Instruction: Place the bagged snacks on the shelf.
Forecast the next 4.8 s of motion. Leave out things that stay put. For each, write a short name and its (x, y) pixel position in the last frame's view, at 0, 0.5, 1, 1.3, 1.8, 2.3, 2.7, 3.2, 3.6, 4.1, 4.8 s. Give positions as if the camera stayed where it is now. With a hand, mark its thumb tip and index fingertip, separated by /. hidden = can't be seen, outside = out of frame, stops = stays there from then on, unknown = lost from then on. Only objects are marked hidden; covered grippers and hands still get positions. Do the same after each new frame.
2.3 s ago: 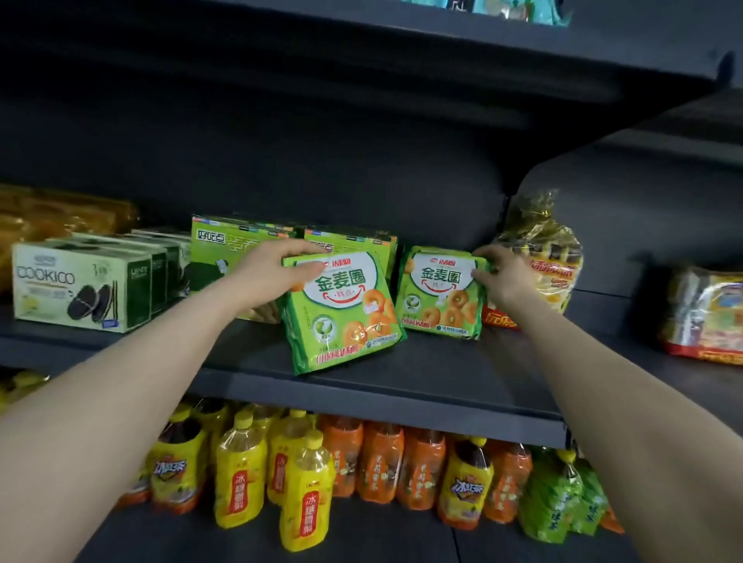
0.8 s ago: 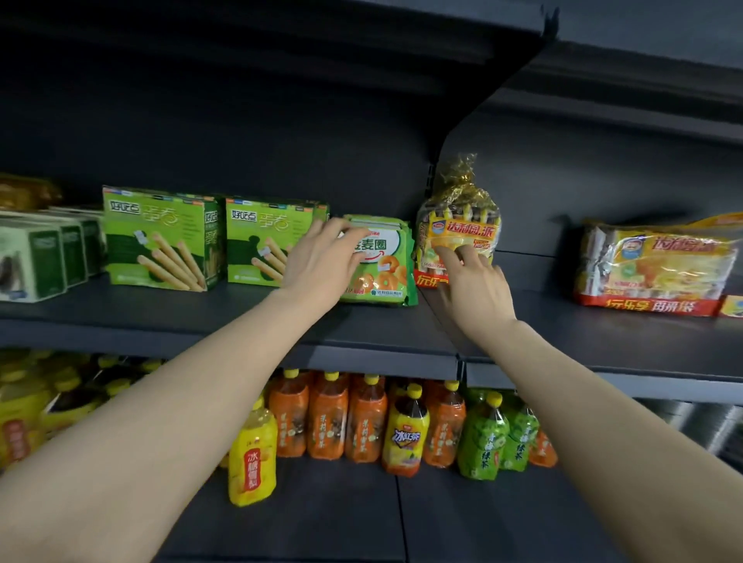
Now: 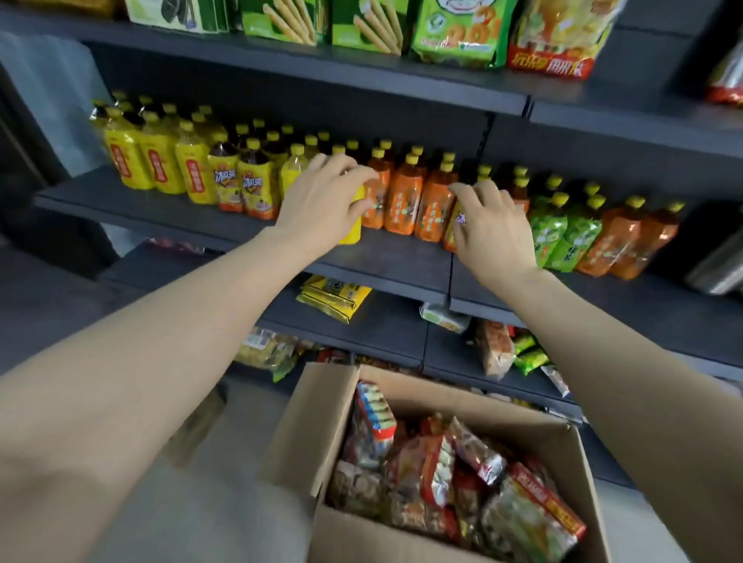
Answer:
pink strawberry pie bag with gold top: (420, 469) (420, 469) (420, 469) (420, 469) (420, 469) (418, 480) (440, 475) (415, 460) (413, 471) (406, 440) (326, 408)
blue pie bag with red trim: (374, 420) (374, 420) (374, 420) (374, 420) (374, 420) (374, 420) (374, 420) (374, 420) (374, 420) (374, 420) (368, 402)
pink strawberry pie bag with gold top: (476, 450) (476, 450) (476, 450) (476, 450) (476, 450) (476, 450) (476, 450) (465, 434) (465, 436) (461, 444) (402, 451)
left hand: (368, 198)/(371, 168) (404, 348)/(410, 324) (442, 412)/(445, 392) (422, 469)/(419, 442) (381, 428)/(397, 409) (385, 436)/(392, 417) (395, 439)/(387, 445) (426, 465)/(404, 457) (417, 473)/(393, 459) (412, 442)/(384, 416) (319, 413)/(313, 415)
right hand: (464, 225)/(459, 192) (502, 369)/(500, 336) (519, 427)/(509, 394) (496, 450)/(489, 420) (457, 447)/(439, 423) (414, 459)/(427, 436) (446, 447)/(442, 431) (473, 446)/(473, 428) (471, 465)/(467, 422) (455, 440)/(473, 417) (357, 427)/(378, 397)

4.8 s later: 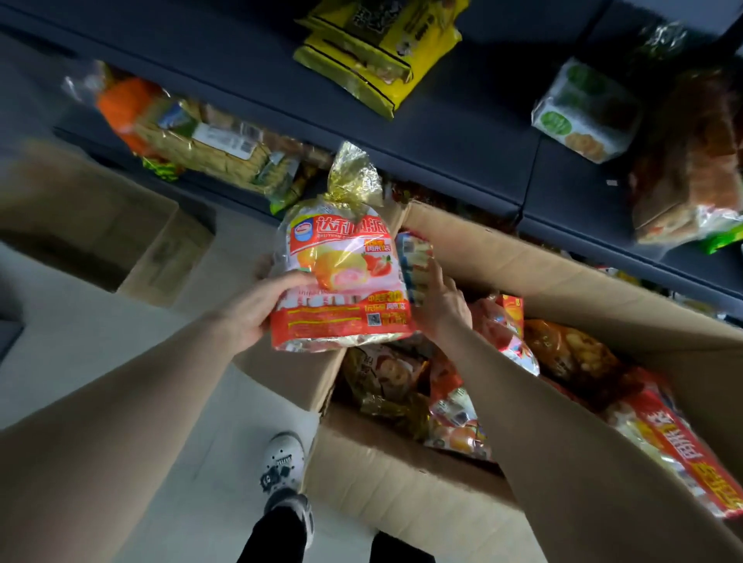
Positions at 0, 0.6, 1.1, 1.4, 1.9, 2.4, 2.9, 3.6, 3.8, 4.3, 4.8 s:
pink strawberry pie bag with gold top: (340, 273) (316, 270) outside hidden hidden hidden hidden hidden hidden hidden hidden
blue pie bag with red trim: (414, 265) (496, 274) hidden hidden hidden hidden hidden hidden hidden hidden hidden
left hand: (325, 284)/(316, 278) (313, 251)/(308, 251) unknown
right hand: (393, 302)/(432, 256) (549, 248)/(560, 202) unknown

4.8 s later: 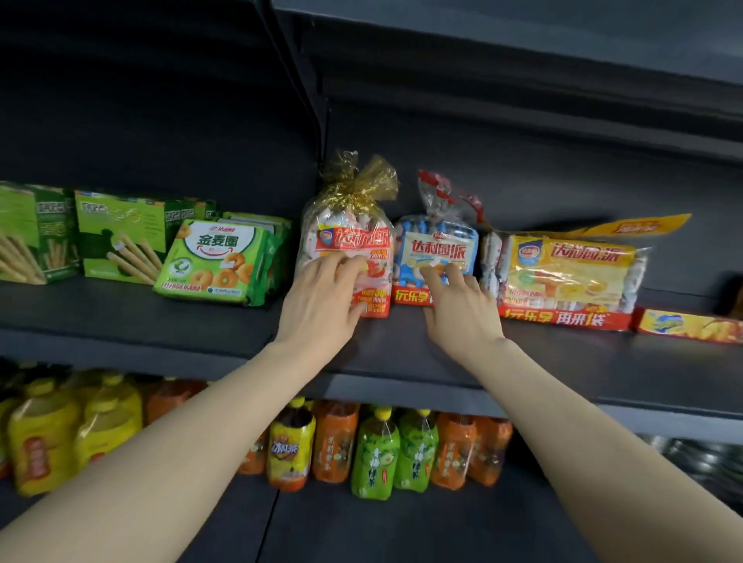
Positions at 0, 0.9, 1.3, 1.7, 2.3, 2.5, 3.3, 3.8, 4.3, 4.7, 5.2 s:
pink strawberry pie bag with gold top: outside outside outside outside outside outside outside outside outside outside (164, 255)
green-label pie bag with gold top: outside outside outside outside outside outside outside outside outside outside (337, 288)
left hand: (361, 308)/(358, 260) outside outside outside outside outside outside outside outside outside (124, 280)/(136, 237)
right hand: (432, 306)/(429, 269) outside outside outside outside outside outside outside/(122, 389) outside/(80, 287) (42, 310)/(175, 298) (405, 265)/(471, 262)

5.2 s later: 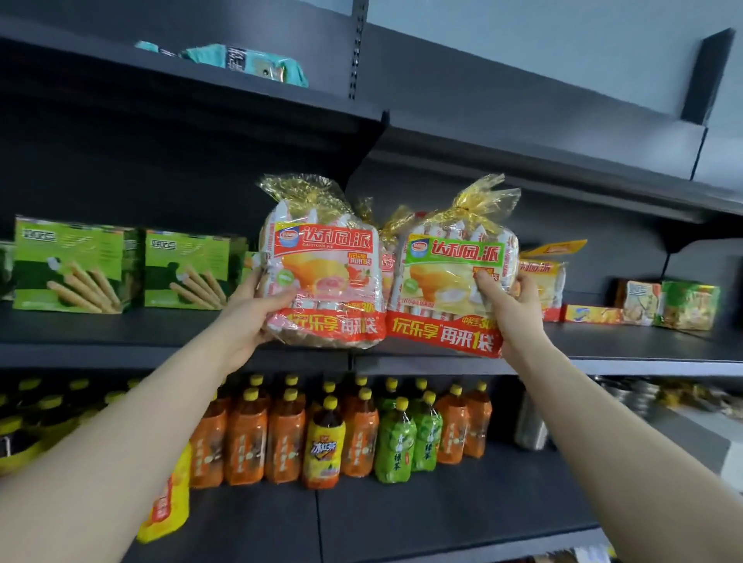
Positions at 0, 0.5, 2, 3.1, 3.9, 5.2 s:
pink strawberry pie bag with gold top: (324, 274) (381, 265) (388, 282) hidden hidden hidden
green-label pie bag with gold top: (450, 286) (491, 278) (468, 283) hidden hidden hidden
left hand: (301, 291)/(281, 264) (371, 278)/(345, 258) (383, 311)/(377, 273) (649, 516)/(649, 494) outside outside
right hand: (479, 272)/(504, 270) (495, 271)/(507, 268) (459, 308)/(456, 285) outside outside outside

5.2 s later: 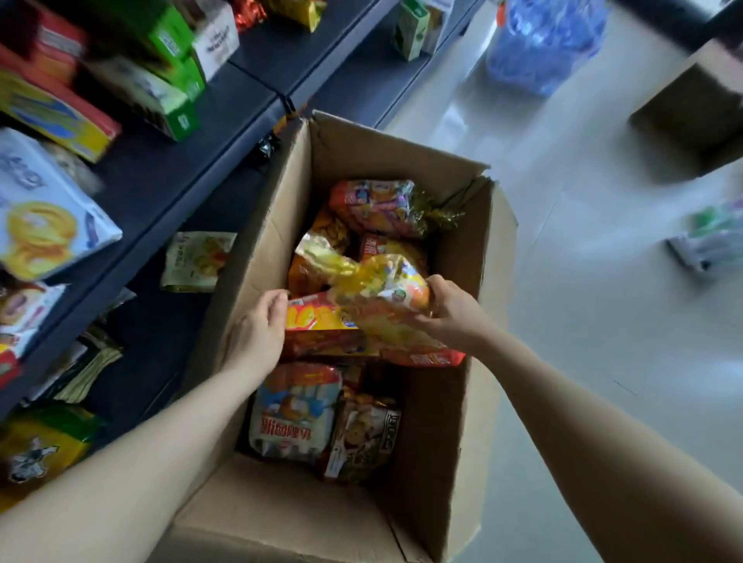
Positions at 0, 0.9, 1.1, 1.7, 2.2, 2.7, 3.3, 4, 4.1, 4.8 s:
yellow pie bag with gold top: (389, 308) (432, 253) (432, 254) (473, 257) (480, 294) hidden hidden hidden hidden hidden
purple blueberry pie bag with gold top: (377, 208) (386, 203) (383, 208) (347, 225) (236, 314) hidden hidden hidden hidden hidden
left hand: (283, 296)/(287, 294) (374, 215)/(373, 171) (370, 221)/(372, 185) (342, 218)/(309, 190) (166, 316)/(107, 287) unknown
right hand: (401, 317)/(420, 290) (458, 230)/(470, 231) (454, 228)/(473, 232) (509, 241)/(531, 245) (591, 301)/(606, 265) unknown

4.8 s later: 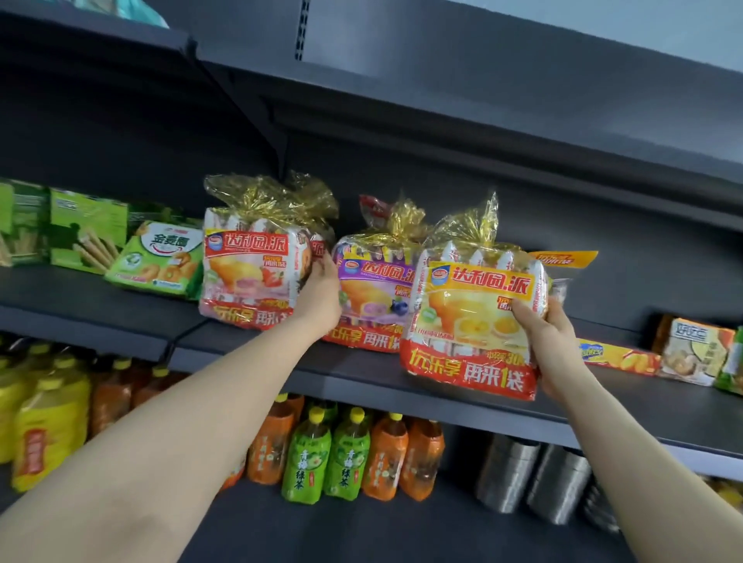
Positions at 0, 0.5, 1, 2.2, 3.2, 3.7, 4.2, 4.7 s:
yellow pie bag with gold top: (474, 317) (371, 300) (354, 290) (287, 285) (285, 271) (285, 271) hidden hidden
purple blueberry pie bag with gold top: (374, 296) (392, 286) (413, 275) (377, 290) (373, 294) (373, 294) hidden hidden
left hand: (330, 300)/(323, 248) (255, 298)/(262, 264) (242, 293)/(244, 265) (236, 299)/(190, 228) (262, 347)/(269, 295) (489, 538)/(499, 491) outside outside
right hand: (512, 300)/(520, 292) (390, 287)/(417, 272) (367, 279)/(391, 262) (362, 319)/(370, 285) (371, 369)/(375, 322) outside/(585, 543) outside outside

